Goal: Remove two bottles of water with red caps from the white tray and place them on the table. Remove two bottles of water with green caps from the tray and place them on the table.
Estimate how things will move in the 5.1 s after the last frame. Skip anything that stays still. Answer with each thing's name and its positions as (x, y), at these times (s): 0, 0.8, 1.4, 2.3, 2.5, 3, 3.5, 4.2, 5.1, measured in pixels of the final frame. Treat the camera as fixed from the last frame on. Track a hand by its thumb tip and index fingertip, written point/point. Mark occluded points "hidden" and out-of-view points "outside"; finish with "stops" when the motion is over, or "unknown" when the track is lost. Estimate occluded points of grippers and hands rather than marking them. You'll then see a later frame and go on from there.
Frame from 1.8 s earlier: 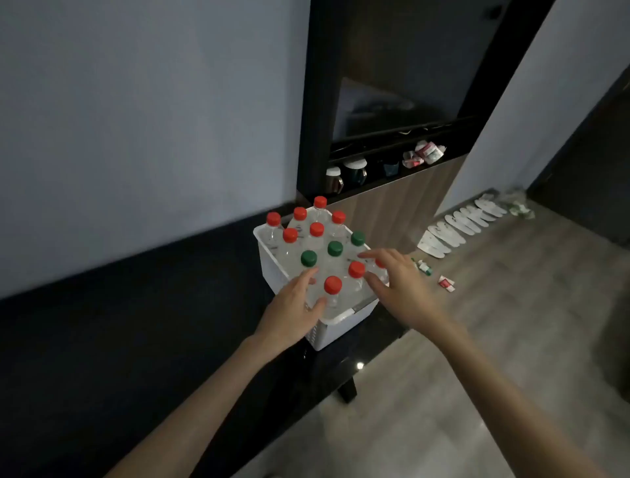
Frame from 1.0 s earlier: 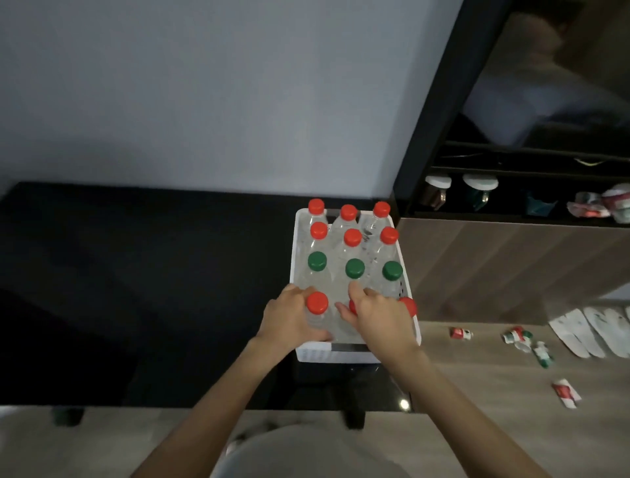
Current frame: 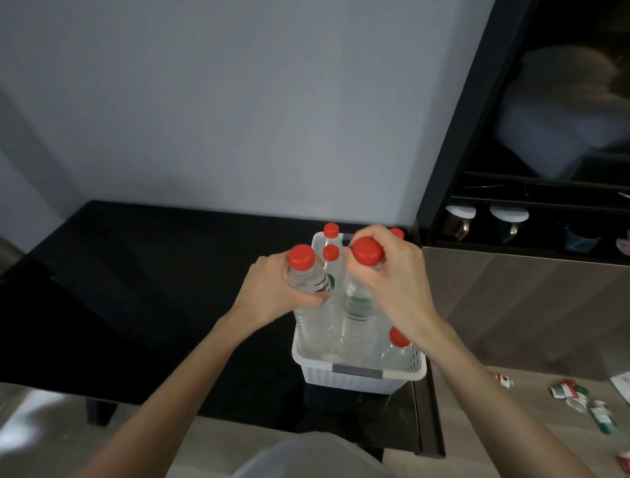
red-capped water bottle: (311, 297) (161, 284) (146, 288) stops
red-capped water bottle: (361, 291) (204, 280) (178, 279) (187, 281) stops
green-capped water bottle: (331, 284) (331, 284) (331, 284) (331, 284) (331, 284) (331, 284) (327, 302) (322, 283) (170, 287)
green-capped water bottle: (360, 304) (360, 304) (360, 304) (360, 304) (360, 304) (360, 304) (357, 305) (355, 278) (230, 270)
left hand: (330, 298)/(317, 274) (173, 277)/(166, 254) (149, 285)/(146, 264) (132, 241)/(120, 210) (197, 234)/(189, 202) (335, 293)/(325, 256) (336, 319)/(333, 284) (335, 292)/(329, 263) (188, 294)/(169, 273)
right hand: (342, 250)/(351, 250) (176, 249)/(188, 243) (157, 264)/(166, 257) (210, 245)/(213, 226) (275, 237)/(278, 220) (352, 288)/(356, 264) (345, 322)/(353, 292) (341, 264)/(355, 256) (211, 236)/(225, 227)

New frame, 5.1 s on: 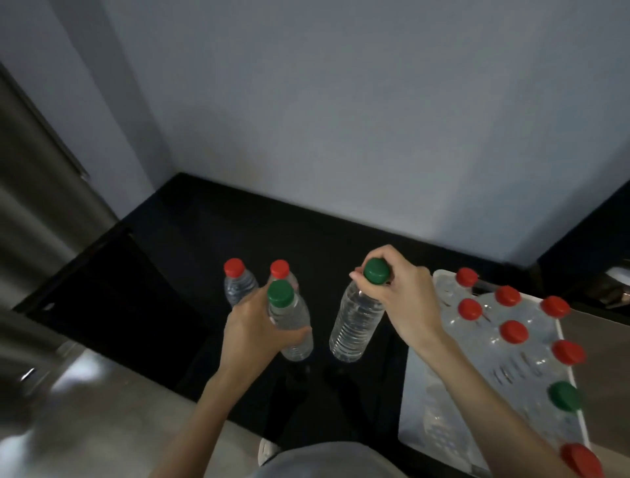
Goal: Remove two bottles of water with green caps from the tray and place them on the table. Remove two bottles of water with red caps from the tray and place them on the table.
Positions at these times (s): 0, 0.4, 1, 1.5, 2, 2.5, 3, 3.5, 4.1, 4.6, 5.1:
green-capped water bottle: (290, 322) (242, 324) stops
green-capped water bottle: (357, 315) (323, 307) (316, 302) stops
red-capped water bottle: (463, 327) (463, 327) (463, 327) (463, 327) (463, 327) (458, 329) (448, 338) (447, 334) (477, 286) (383, 314) (280, 351)
red-capped water bottle: (502, 352) (502, 352) (502, 352) (502, 352) (502, 352) (494, 349) (485, 356) (486, 353) (551, 297) (450, 311) (330, 339)
left hand: (306, 332)/(291, 307) (255, 333)/(240, 313) (261, 333)/(240, 297) (256, 296)/(238, 265) (471, 337)/(461, 293) (473, 331)/(470, 302) (451, 355)/(458, 315) (457, 351)/(462, 317) (514, 306)/(493, 256) (418, 323)/(392, 272) (297, 355)/(277, 319)
right hand: (350, 276)/(365, 266) (314, 274)/(325, 269) (306, 280)/(312, 271) (361, 274)/(362, 243) (516, 348)/(536, 323) (482, 347)/(508, 326) (461, 354)/(498, 332) (464, 348)/(502, 329) (531, 288)/(585, 260) (434, 312)/(475, 275) (308, 344)/(328, 301)

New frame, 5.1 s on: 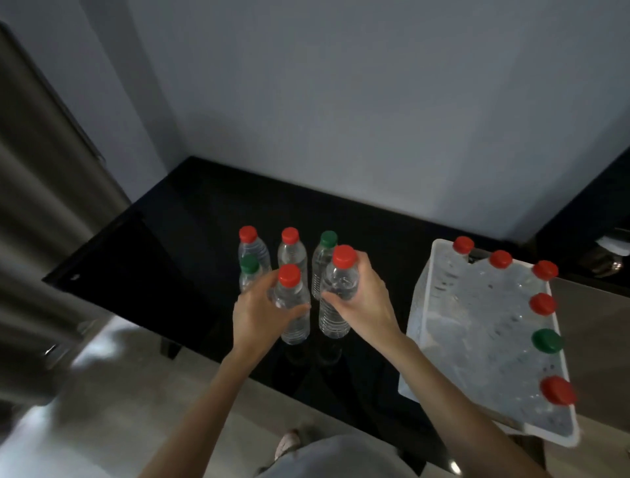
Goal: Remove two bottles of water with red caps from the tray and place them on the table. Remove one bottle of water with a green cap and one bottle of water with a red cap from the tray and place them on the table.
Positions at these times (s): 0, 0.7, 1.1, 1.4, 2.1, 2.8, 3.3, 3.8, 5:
red-capped water bottle: (292, 306) (289, 320) stops
red-capped water bottle: (338, 294) (321, 319) stops
green-capped water bottle: (528, 358) (528, 358) (528, 358) (528, 358) (528, 358) (504, 354) (469, 321) (464, 318) (480, 256)
red-capped water bottle: (537, 402) (537, 402) (537, 402) (537, 402) (537, 402) (543, 400) (519, 362) (500, 352) (558, 291)
left hand: (308, 306)/(290, 275) (294, 329)/(283, 297) (288, 309)/(280, 269) (308, 288)/(309, 251) (511, 349)/(512, 314) (543, 354)/(529, 336) (497, 306)/(486, 291) (487, 322)/(474, 288) (536, 268)/(481, 213)
right hand: (318, 295)/(336, 256) (301, 323)/(312, 291) (310, 317)/(319, 291) (357, 306)/(374, 271) (530, 386)/(544, 362) (543, 396)/(553, 378) (522, 350)/(531, 339) (484, 341)/(502, 326) (560, 282)/(593, 252)

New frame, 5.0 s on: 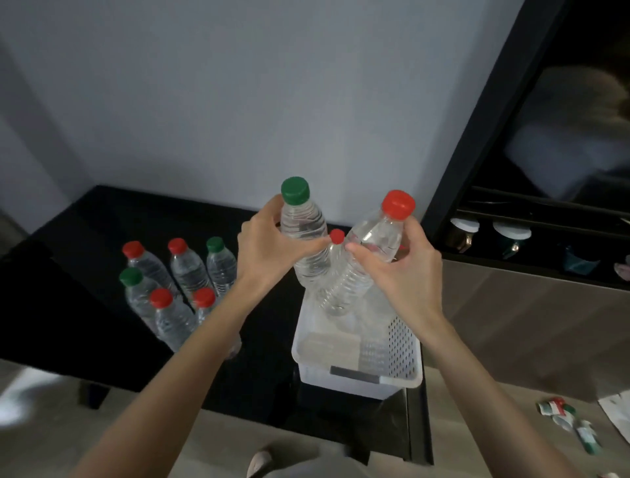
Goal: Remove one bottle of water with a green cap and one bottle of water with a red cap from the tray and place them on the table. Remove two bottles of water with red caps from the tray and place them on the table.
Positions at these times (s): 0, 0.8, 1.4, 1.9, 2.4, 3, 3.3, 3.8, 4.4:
green-capped water bottle: (305, 235) (217, 186) (237, 227) stops
red-capped water bottle: (364, 254) (263, 216) (265, 242) (269, 245) stops
red-capped water bottle: (336, 251) (336, 251) (336, 251) (336, 251) (336, 251) (336, 251) (334, 259) (335, 266) (331, 213)
red-capped water bottle: (387, 291) (387, 291) (387, 291) (387, 291) (387, 291) (387, 291) (375, 293) (370, 293) (365, 243)
left hand: (334, 236)/(303, 200) (224, 189)/(216, 163) (237, 232)/(243, 210) (237, 234)/(247, 210) (251, 177)/(255, 147) (347, 251)/(338, 215) (341, 269)/(343, 246) (343, 277)/(347, 253) (341, 220)/(335, 204)
right hand: (348, 244)/(376, 219) (240, 204)/(266, 191) (245, 235)/(265, 221) (251, 241)/(269, 224) (288, 216)/(309, 192) (374, 279)/(394, 261) (359, 289)/(383, 262) (352, 294)/(378, 267) (349, 235)/(379, 222)

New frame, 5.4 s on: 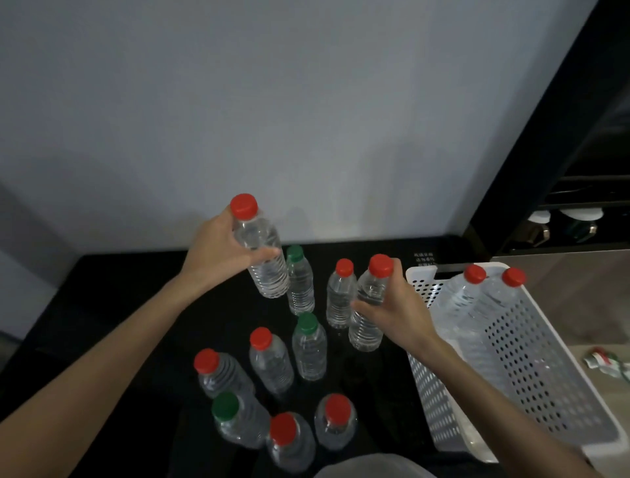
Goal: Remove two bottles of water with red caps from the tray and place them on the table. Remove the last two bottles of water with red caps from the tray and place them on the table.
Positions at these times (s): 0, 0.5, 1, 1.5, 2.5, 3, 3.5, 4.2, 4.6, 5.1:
red-capped water bottle: (261, 248) (249, 285) stops
red-capped water bottle: (370, 305) (357, 319) (352, 317) (355, 321) (362, 321) stops
red-capped water bottle: (457, 299) (457, 299) (457, 299) (457, 299) (462, 294) (452, 299) (464, 294) (408, 382) outside (33, 465)
red-capped water bottle: (494, 299) (494, 299) (494, 299) (494, 299) (498, 296) (485, 300) (501, 297) (520, 402) outside (98, 456)
left hand: (280, 253)/(262, 221) (261, 290)/(247, 260) (262, 299)/(253, 265) (264, 267)/(249, 229) (482, 302)/(454, 263) (477, 314)/(453, 284) (491, 305)/(462, 276) (496, 449)/(400, 324) outside outside/(20, 433)
right hand: (352, 302)/(376, 274) (337, 316)/(363, 286) (335, 319)/(356, 285) (350, 316)/(365, 289) (497, 291)/(511, 262) (479, 304)/(496, 273) (493, 301)/(515, 268) (498, 420)/(599, 314) outside outside/(46, 422)

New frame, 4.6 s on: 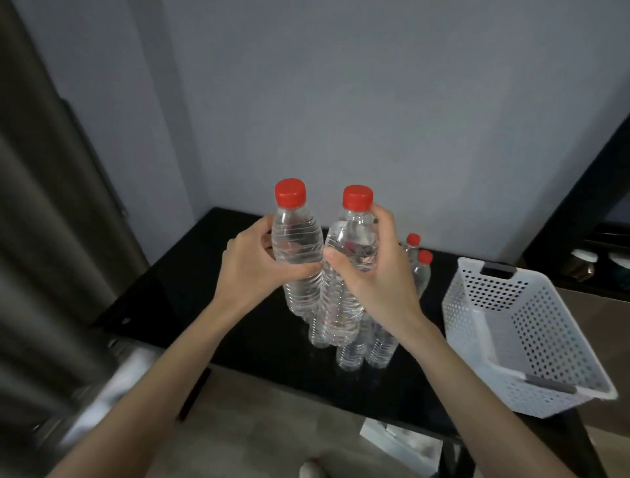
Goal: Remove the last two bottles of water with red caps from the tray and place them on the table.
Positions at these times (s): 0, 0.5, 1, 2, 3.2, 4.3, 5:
red-capped water bottle: (297, 248) (231, 264) (244, 266) (223, 253) (184, 188) (216, 177) (215, 178)
red-capped water bottle: (348, 266) (262, 271) (272, 273) (255, 270) (212, 196) (231, 184) (229, 183)
left hand: (324, 265)/(301, 225) (251, 273)/(237, 248) (253, 279)/(251, 256) (245, 252)/(255, 242) (199, 179)/(195, 174) (224, 169)/(221, 168) (219, 179)/(215, 172)
right hand: (324, 252)/(352, 204) (243, 269)/(263, 237) (264, 274)/(279, 251) (264, 255)/(278, 258) (214, 186)/(219, 180) (231, 174)/(236, 168) (228, 173)/(233, 166)

